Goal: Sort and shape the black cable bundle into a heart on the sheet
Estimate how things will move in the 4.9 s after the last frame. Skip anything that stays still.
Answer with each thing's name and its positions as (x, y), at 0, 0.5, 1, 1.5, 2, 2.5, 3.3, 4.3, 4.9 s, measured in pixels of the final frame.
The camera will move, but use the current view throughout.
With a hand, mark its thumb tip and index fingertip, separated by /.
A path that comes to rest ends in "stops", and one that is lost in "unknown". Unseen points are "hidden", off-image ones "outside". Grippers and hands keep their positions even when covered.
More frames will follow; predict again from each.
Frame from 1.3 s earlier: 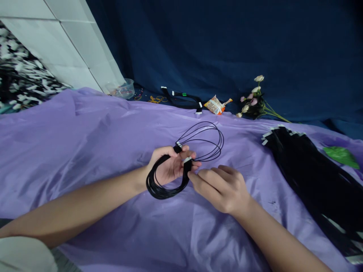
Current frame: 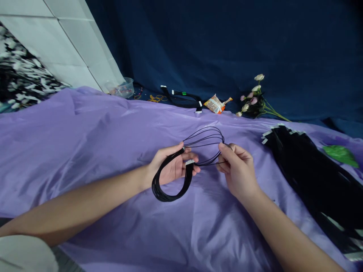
right hand: (222, 144)/(234, 162) (224, 139)/(226, 155) (205, 176)/(198, 171) (196, 179)/(191, 178) (204, 173)/(201, 171) (206, 169)/(208, 174) (227, 142)/(232, 159) (198, 181)/(198, 180) (197, 182)/(190, 178)

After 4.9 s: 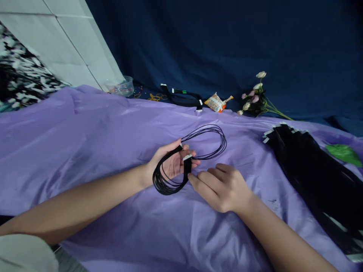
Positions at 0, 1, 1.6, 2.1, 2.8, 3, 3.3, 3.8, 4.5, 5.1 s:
left hand: (183, 143)/(187, 149) (184, 142)/(188, 149) (184, 140)/(189, 152) (185, 140)/(190, 154) (194, 152)/(194, 156) (192, 150)/(192, 154) (186, 143)/(185, 150) (184, 143)/(184, 148) (186, 144)/(186, 151) (188, 144)/(191, 155)
right hand: (196, 182)/(190, 178) (202, 175)/(200, 178) (202, 170)/(203, 175) (225, 147)/(219, 159) (230, 141)/(226, 151) (228, 142)/(224, 151) (228, 147)/(226, 149) (198, 175)/(191, 174) (205, 167)/(203, 167) (214, 150)/(211, 161)

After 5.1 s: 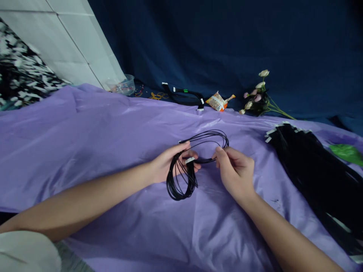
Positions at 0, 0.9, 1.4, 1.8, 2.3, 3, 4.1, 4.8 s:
left hand: (190, 143)/(193, 154) (197, 157)/(191, 155) (187, 142)/(186, 149) (184, 141)/(186, 147) (184, 141)/(187, 148) (184, 141)/(187, 148) (188, 142)/(190, 150) (193, 143)/(193, 152)
right hand: (217, 149)/(213, 160) (226, 138)/(222, 155) (217, 153)/(226, 150) (198, 177)/(194, 174) (198, 175)/(193, 177) (202, 173)/(197, 176) (210, 162)/(210, 163) (223, 148)/(225, 148)

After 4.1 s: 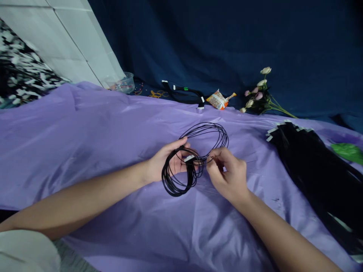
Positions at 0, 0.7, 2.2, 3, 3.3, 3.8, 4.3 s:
left hand: (188, 141)/(190, 149) (193, 141)/(193, 151) (191, 145)/(192, 148) (182, 147)/(188, 149) (182, 149)/(191, 150) stops
right hand: (211, 161)/(211, 162) (224, 147)/(225, 147) (218, 162)/(219, 163) (220, 150)/(214, 144) (217, 154)/(207, 148) (203, 167)/(196, 163) (202, 171)/(197, 170)

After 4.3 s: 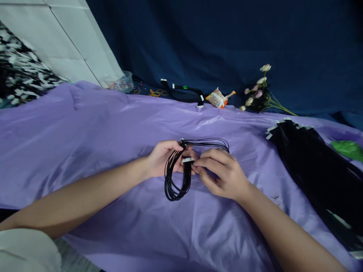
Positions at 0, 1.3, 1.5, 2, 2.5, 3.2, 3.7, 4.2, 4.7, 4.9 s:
black cable bundle with white connectors: (190, 164) (189, 164) (189, 164) (191, 165) (192, 165) (190, 163) (185, 158) stops
left hand: (181, 149)/(191, 150) (182, 150)/(189, 150) (181, 150)/(190, 151) (185, 153)/(194, 155) (190, 152)/(189, 155) (184, 153)/(186, 153) (177, 146)/(183, 145) stops
right hand: (201, 169)/(196, 168) (196, 171)/(192, 174) (196, 172)/(192, 175) (206, 168)/(205, 170) (218, 147)/(223, 149) (229, 145)/(229, 141) (225, 148)/(214, 142) (211, 156)/(202, 155) (197, 168)/(191, 166) (194, 169)/(190, 167)

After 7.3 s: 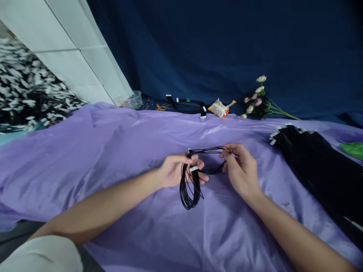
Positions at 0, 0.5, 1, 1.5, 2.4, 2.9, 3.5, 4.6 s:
left hand: (192, 163)/(194, 162) (185, 160)/(189, 158) (187, 160)/(189, 161) (189, 167)/(194, 163) (182, 165)/(194, 159) (183, 165)/(194, 160) (183, 164)/(195, 160) (191, 165)/(190, 165)
right hand: (226, 153)/(223, 149) (226, 158)/(215, 153) (217, 162)/(210, 154) (210, 169)/(196, 156) (211, 178)/(201, 175) (201, 185)/(195, 186) (206, 184)/(202, 184) (225, 158)/(224, 155)

